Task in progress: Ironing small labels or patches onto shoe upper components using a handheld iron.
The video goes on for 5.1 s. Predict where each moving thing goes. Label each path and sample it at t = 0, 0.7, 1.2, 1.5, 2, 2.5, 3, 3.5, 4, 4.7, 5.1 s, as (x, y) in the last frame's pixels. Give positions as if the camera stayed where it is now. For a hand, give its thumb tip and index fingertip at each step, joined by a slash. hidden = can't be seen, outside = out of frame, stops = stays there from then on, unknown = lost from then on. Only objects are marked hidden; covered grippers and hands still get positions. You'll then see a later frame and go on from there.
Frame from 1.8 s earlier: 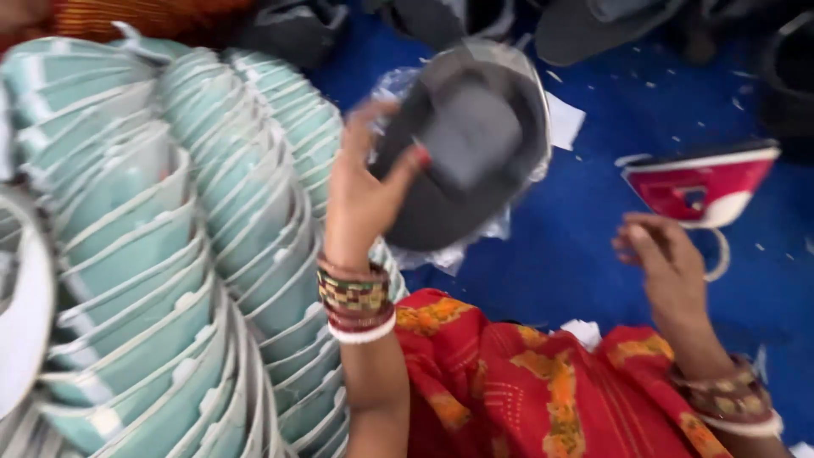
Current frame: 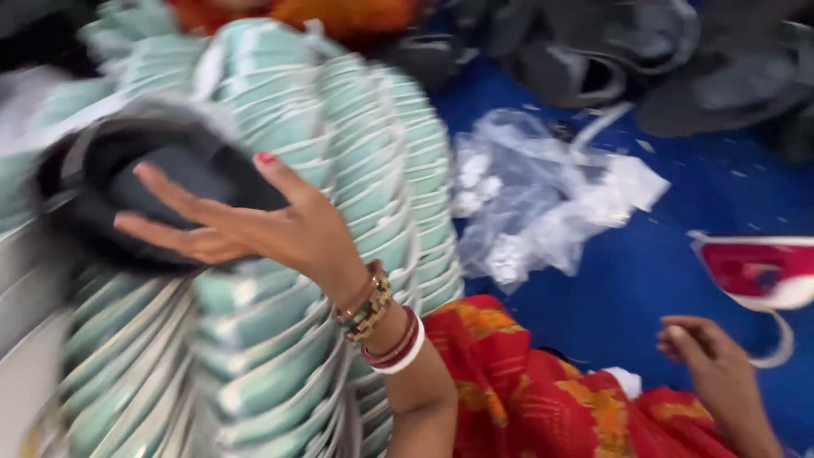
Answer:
black shoe upper: (159, 188) (170, 207) (176, 217) stops
black shoe upper: (623, 31) (598, 33) (629, 39) (618, 95) (664, 306) (599, 328) (602, 306) (607, 304) (618, 293) (622, 292) (615, 290)
small white label: hidden hidden hidden hidden hidden hidden hidden hidden hidden (677, 364) (678, 330)
left hand: (278, 150)/(166, 167) (575, 84)/(581, 65) (560, 78)/(578, 71) (518, 120)/(528, 123) (675, 301)/(721, 266) (604, 332)/(608, 297) (598, 297)/(608, 279) (607, 322)/(623, 285) (614, 320)/(636, 271) (615, 319)/(633, 266) (615, 321)/(627, 270)
right hand: (684, 331)/(675, 323) (655, 425)/(656, 423) (662, 366)/(652, 361) (683, 315)/(667, 306) (585, 334)/(585, 301) (640, 301)/(618, 265) (604, 318)/(625, 279) (603, 246)/(605, 228) (674, 321)/(681, 317) (676, 372)/(669, 362) (679, 341)/(668, 336)

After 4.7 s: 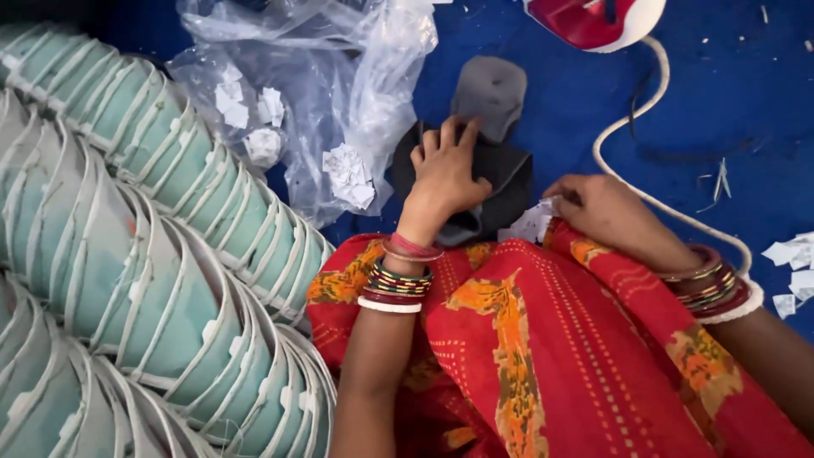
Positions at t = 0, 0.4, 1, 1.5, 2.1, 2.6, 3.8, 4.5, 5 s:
red and white iron: (595, 18) (595, 18) (595, 18) (595, 18) (545, 73) (531, 56) (504, 106) outside (604, 17)
black shoe upper: (471, 163) (463, 165) (455, 179) (454, 177) (456, 184) (453, 176) (447, 189) (448, 181) (456, 184)
small white label: (549, 205) (538, 169) (483, 98) stops
left hand: (483, 186)/(475, 119) (485, 187)/(472, 126) (476, 176)/(474, 106) (477, 171)/(471, 104) (482, 173)/(474, 107) (482, 184)/(481, 144) (483, 188)/(479, 168) (476, 184)/(479, 156) (466, 180)/(456, 124)
right hand: (556, 205)/(548, 195) (547, 172)/(538, 169) (490, 93)/(492, 87) (567, 96)/(618, 73) (494, 105)/(530, 77) (477, 87)/(517, 60) (478, 124)/(514, 103) outside (671, 28)/(617, 42)

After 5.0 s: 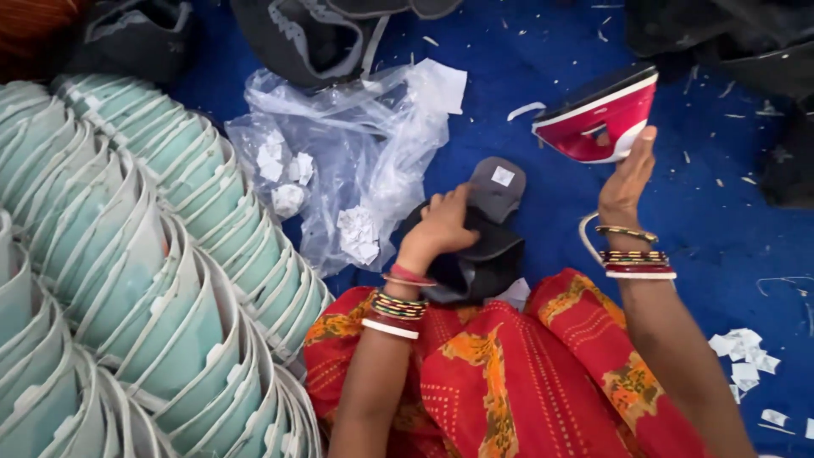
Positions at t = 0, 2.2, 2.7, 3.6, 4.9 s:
black shoe upper: (303, 38) (278, 11) (462, 114) (464, 241) (483, 228)
left hand: (475, 237)/(470, 187) (201, 15)/outside (349, 190)/(367, 151) (477, 237)/(477, 225) (528, 263)/(505, 222)

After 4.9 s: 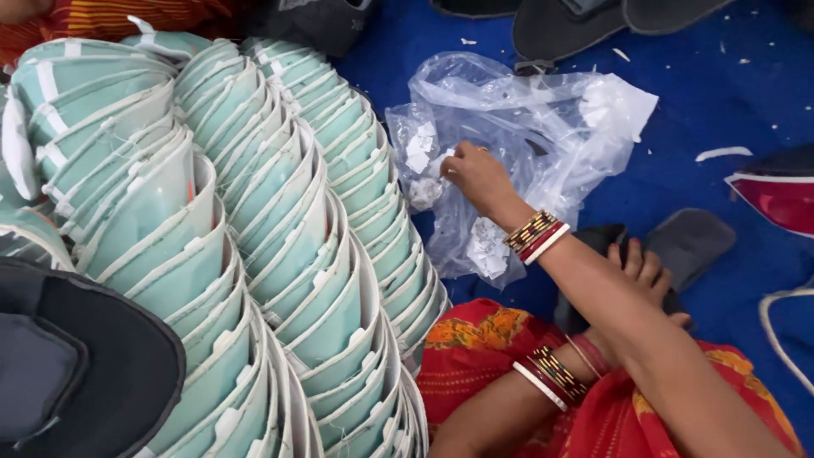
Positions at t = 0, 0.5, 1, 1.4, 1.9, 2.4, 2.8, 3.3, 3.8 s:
red and white iron: (778, 191) (778, 191) (778, 191) (778, 191) (778, 191) (778, 191) (778, 191) (778, 191) outside
black shoe upper: (636, 270) (588, 282) (598, 277) stops
small white label: (448, 155) (639, 206) (678, 231) (674, 236) (680, 239) stops
left hand: (687, 322)/(666, 270) (655, 307)/(645, 259) (661, 323)/(649, 249) (665, 327)/(660, 236) (666, 323)/(657, 234) (666, 321)/(661, 233) (676, 323)/(666, 234) (676, 324)/(671, 235) (669, 320)/(664, 234)
right hand: (451, 176)/(449, 174) (621, 206)/(610, 199) (676, 226)/(667, 215) (667, 228)/(671, 221) (716, 257)/(741, 252) (722, 268)/(743, 266) (687, 225)/(691, 223) (681, 228)/(687, 228) outside

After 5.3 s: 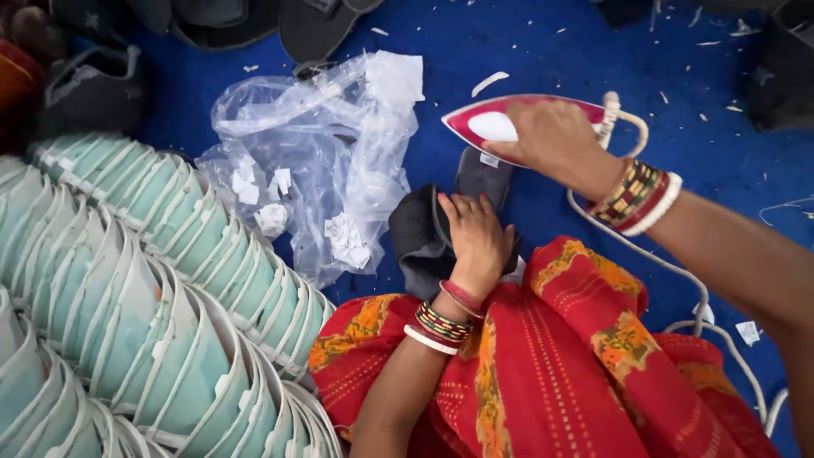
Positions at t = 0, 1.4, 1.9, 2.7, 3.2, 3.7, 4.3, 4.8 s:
red and white iron: (524, 127) (505, 142) (506, 150) (563, 81) stops
black shoe upper: (448, 229) (449, 234) (452, 237) (458, 231) (712, 72) hidden hidden hidden
black shoe upper: hidden hidden hidden outside outside outside (410, 285) (443, 271)
left hand: (511, 229)/(479, 193) (511, 230)/(480, 196) (502, 244)/(475, 202) (442, 197)/(434, 161) (369, 109)/(376, 91) (373, 7)/(367, 2) (343, 190)/(349, 161) (446, 226)/(443, 193)
right hand: (485, 149)/(519, 124) (461, 162)/(494, 137) (466, 153)/(494, 130) (609, 121)/(599, 112) (681, 226)/(680, 223) unknown

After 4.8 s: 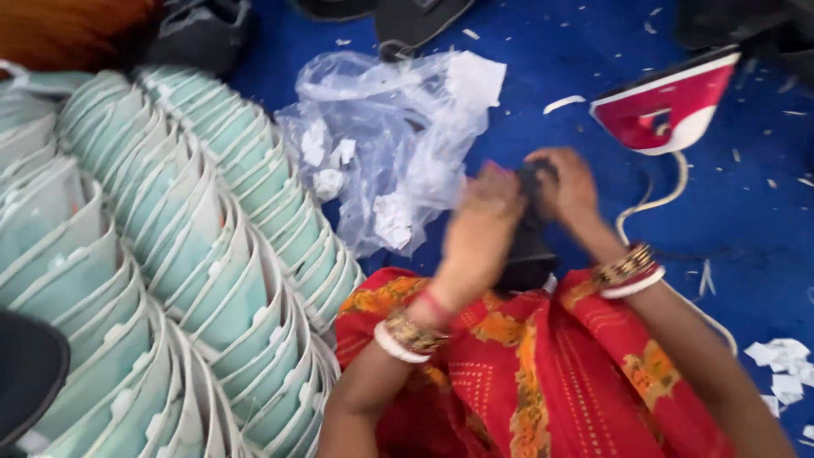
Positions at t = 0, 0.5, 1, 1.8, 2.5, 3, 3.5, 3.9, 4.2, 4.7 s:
red and white iron: (664, 107) (664, 107) (664, 107) (664, 107) (609, 140) (591, 140) (576, 147) (577, 160) (571, 136) (676, 109)
black shoe upper: (521, 232) (507, 209) (513, 207) (522, 219) (523, 218) (521, 210) (522, 217) (527, 224) (530, 223) (556, 225)
small white label: hidden hidden (432, 168) (555, 158) (551, 158) (573, 164) stops
left hand: (505, 213)/(513, 180) (544, 243)/(535, 205) (533, 236)/(537, 205) (539, 240)/(546, 179) (539, 238)/(544, 178) (547, 234)/(546, 205) (541, 233)/(544, 208) (540, 239)/(544, 215) (539, 235)/(540, 217) (504, 219)/(532, 164)
right hand: (542, 175)/(532, 162) (391, 199)/(388, 195) (452, 182)/(444, 175) (548, 167)/(551, 162) (574, 139)/(613, 110) (546, 153)/(577, 138) (533, 157)/(563, 142) (534, 169)/(562, 155) (531, 141)/(560, 125) (751, 126)/(704, 123)

